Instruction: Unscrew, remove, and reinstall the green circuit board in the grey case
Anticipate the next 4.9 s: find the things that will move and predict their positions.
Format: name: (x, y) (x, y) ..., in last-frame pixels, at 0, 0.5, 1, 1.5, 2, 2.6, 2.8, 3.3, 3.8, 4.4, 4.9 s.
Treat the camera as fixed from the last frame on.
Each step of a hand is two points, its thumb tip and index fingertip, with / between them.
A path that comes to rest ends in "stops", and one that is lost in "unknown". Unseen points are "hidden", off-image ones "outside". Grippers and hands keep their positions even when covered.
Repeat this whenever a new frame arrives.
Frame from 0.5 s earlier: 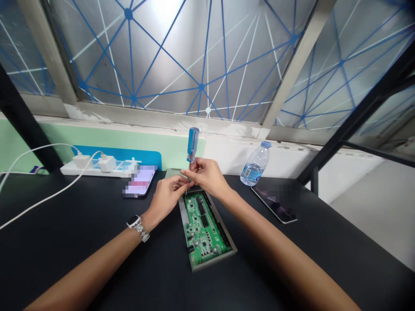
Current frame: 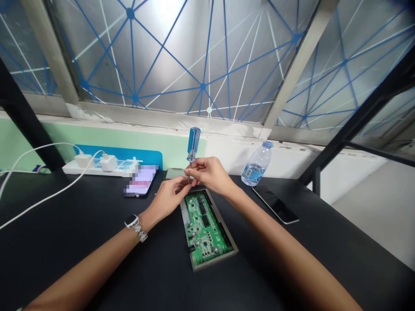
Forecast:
blue-handled screwdriver: (192, 155) (193, 155) (192, 155) (193, 155) (192, 154) (193, 154) (196, 152) (209, 152) (216, 155) stops
left hand: (193, 186)/(194, 186) (191, 185)/(195, 185) (193, 185)/(190, 184) (191, 185)/(195, 187) (193, 186)/(192, 185) (191, 185)/(194, 184) (185, 188)/(189, 183) (186, 196)/(188, 193) (186, 198)/(188, 195) (198, 192)/(200, 186) (209, 186)/(212, 188)
right hand: (185, 173)/(189, 174) (183, 173)/(189, 173) (186, 175)/(191, 176) (184, 174)/(186, 173) (185, 175)/(192, 175) (186, 174)/(185, 174) (187, 170)/(189, 173) (202, 165)/(203, 171) (208, 167)/(208, 173) (202, 171)/(204, 176) (203, 172)/(207, 176)

